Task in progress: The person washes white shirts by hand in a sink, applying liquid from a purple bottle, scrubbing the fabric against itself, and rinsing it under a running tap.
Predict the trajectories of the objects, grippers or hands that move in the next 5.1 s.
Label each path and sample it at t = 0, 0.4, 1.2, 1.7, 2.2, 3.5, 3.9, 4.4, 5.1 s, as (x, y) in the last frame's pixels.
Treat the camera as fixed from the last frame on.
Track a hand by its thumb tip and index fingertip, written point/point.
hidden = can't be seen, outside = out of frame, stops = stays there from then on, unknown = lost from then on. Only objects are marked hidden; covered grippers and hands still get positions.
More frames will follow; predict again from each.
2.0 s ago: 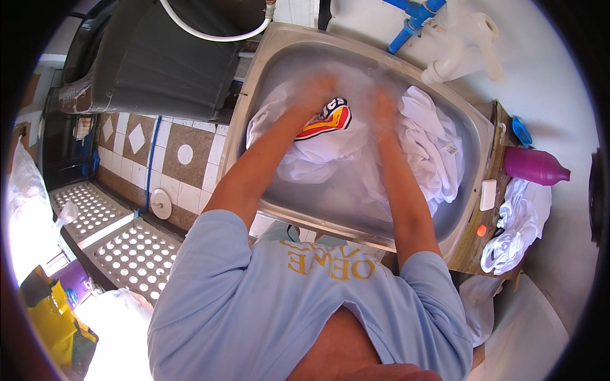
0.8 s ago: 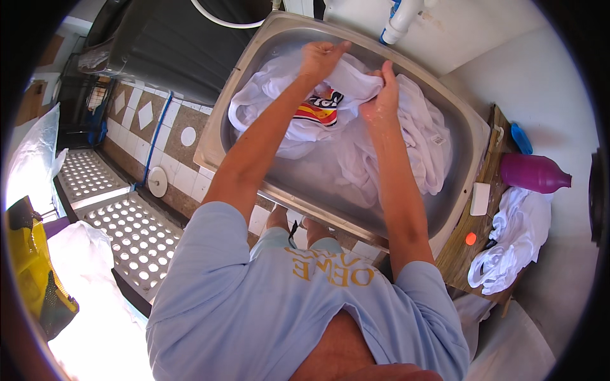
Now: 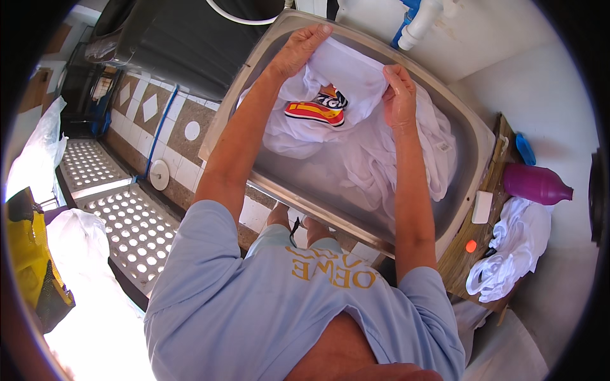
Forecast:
white T-shirt with Dickies logo: (324, 100) (319, 94) (309, 94) (309, 93) (308, 94) (317, 106) (313, 108) (319, 112) (320, 103)
left hand: (328, 29)/(336, 38) (309, 23)/(322, 30) (283, 16)/(301, 23) (309, 25)/(303, 31) (313, 27)/(306, 32) (358, 48)/(362, 58) (376, 55)/(368, 63) (350, 77)/(341, 72) (394, 81)/(390, 87)
right hand: (386, 69)/(386, 74) (377, 62)/(377, 68) (356, 55)/(361, 49) (364, 43)/(368, 35) (332, 43)/(354, 49) (377, 62)/(366, 59) (371, 61)/(360, 57) (377, 74)/(382, 85) (392, 71)/(382, 70)

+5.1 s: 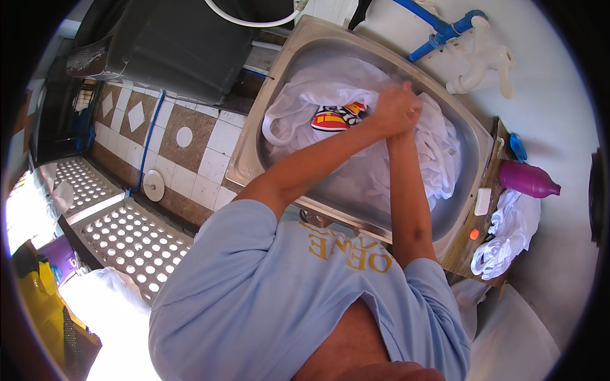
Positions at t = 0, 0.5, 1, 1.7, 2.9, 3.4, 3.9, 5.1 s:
white T-shirt with Dickies logo: (334, 112) (355, 128) (358, 142) (351, 137) (389, 152) (399, 154) (411, 156) (353, 115)
left hand: (406, 92)/(401, 96) (343, 89)/(339, 78) (322, 79)/(322, 61) (292, 109)/(296, 96) outside unknown
right hand: (401, 80)/(391, 79) (441, 114)/(423, 106) (454, 114)/(413, 117) (411, 125)/(414, 119) (538, 120)/(520, 94) unknown

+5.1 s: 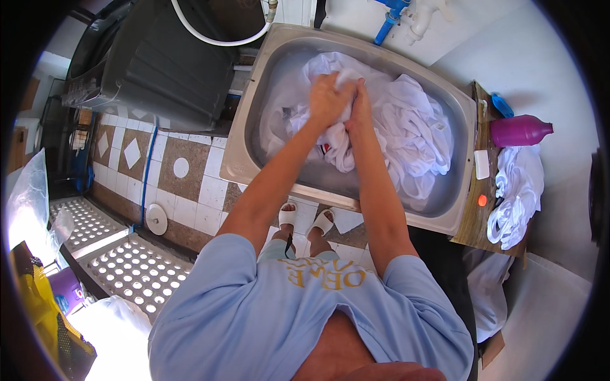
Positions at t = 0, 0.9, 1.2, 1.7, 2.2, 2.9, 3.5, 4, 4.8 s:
white T-shirt with Dickies logo: (338, 107) (330, 112) (326, 114) (320, 115) (335, 121) (326, 117) (352, 130) (333, 125) (396, 114)
left hand: (353, 87)/(345, 82) (331, 112)/(330, 94) (330, 99)/(329, 86) (365, 91)/(354, 94) (389, 46)/(377, 18) (473, 13)/outside (327, 113)/(319, 104) (343, 74)/(339, 60) (339, 22)/(350, 39)
right hand: (358, 81)/(348, 77) (345, 104)/(346, 88) (341, 91)/(342, 82) (360, 85)/(347, 83) (384, 99)/(375, 99) (377, 96)/(370, 95) (423, 122)/(425, 120) (344, 129)/(352, 116) unknown

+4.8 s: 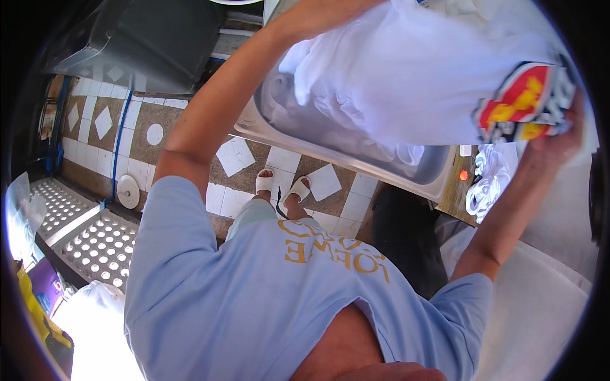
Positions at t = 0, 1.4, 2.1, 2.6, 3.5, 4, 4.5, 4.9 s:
white T-shirt with Dickies logo: (419, 86) (339, 91) (361, 105) (423, 81) (329, 92) (329, 87) (355, 94) (350, 101)
left hand: outside/(385, 15) (379, 64)/(375, 56) (368, 55)/(348, 56) (376, 105)/(375, 81) (327, 70)/(321, 61) (378, 73)/(368, 67) (382, 52)/(360, 41) (346, 109)/(323, 94)
right hand: (574, 100)/(558, 67) (381, 61)/(363, 55) (385, 66)/(387, 58) (520, 30)/(495, 14) (350, 68)/(362, 59) (369, 70)/(358, 63) (407, 72)/(388, 70) (360, 73)/(371, 61)

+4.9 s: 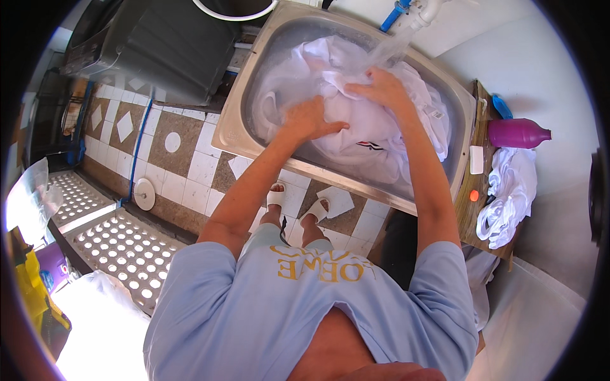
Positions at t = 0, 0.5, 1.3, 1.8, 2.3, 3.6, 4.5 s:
white T-shirt with Dickies logo: (348, 114) (341, 98) (332, 98) (352, 104) (416, 63) (329, 99) (340, 108)
left hand: (342, 123)/(320, 108) (341, 79)/(338, 64) (386, 92)/(374, 88) (363, 68)/(342, 75) (376, 71)/(382, 46) (393, 109)/(387, 101) (344, 78)/(337, 77)
right hand: (357, 84)/(370, 71) (370, 74)/(371, 77) (374, 80)/(364, 75) (375, 85)/(372, 81) unknown

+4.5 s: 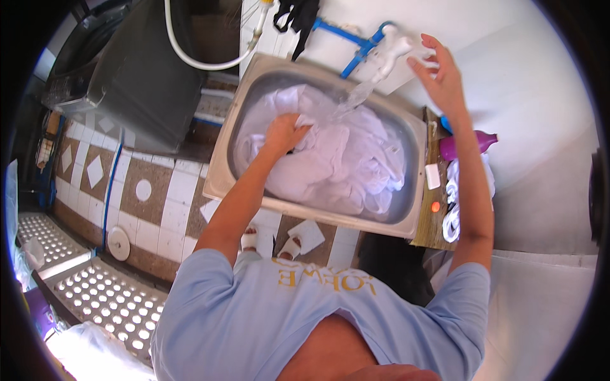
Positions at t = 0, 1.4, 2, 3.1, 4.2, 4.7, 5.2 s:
white T-shirt with Dickies logo: (310, 152) (310, 150) (306, 137) (308, 166) (349, 114) (327, 158) (375, 140)
left hand: (311, 126)/(304, 125) (290, 111)/(285, 104) (233, 84)/(259, 89) (258, 181)/(279, 157) outside (416, 84)/(391, 40) (274, 127)/(259, 113)
right hand: (413, 59)/(423, 39) (370, 139)/(371, 133) (368, 119)/(371, 113) (362, 167)/(370, 166) (459, 94)/(440, 90) (392, 85)/(371, 75) (498, 94)/(479, 82)

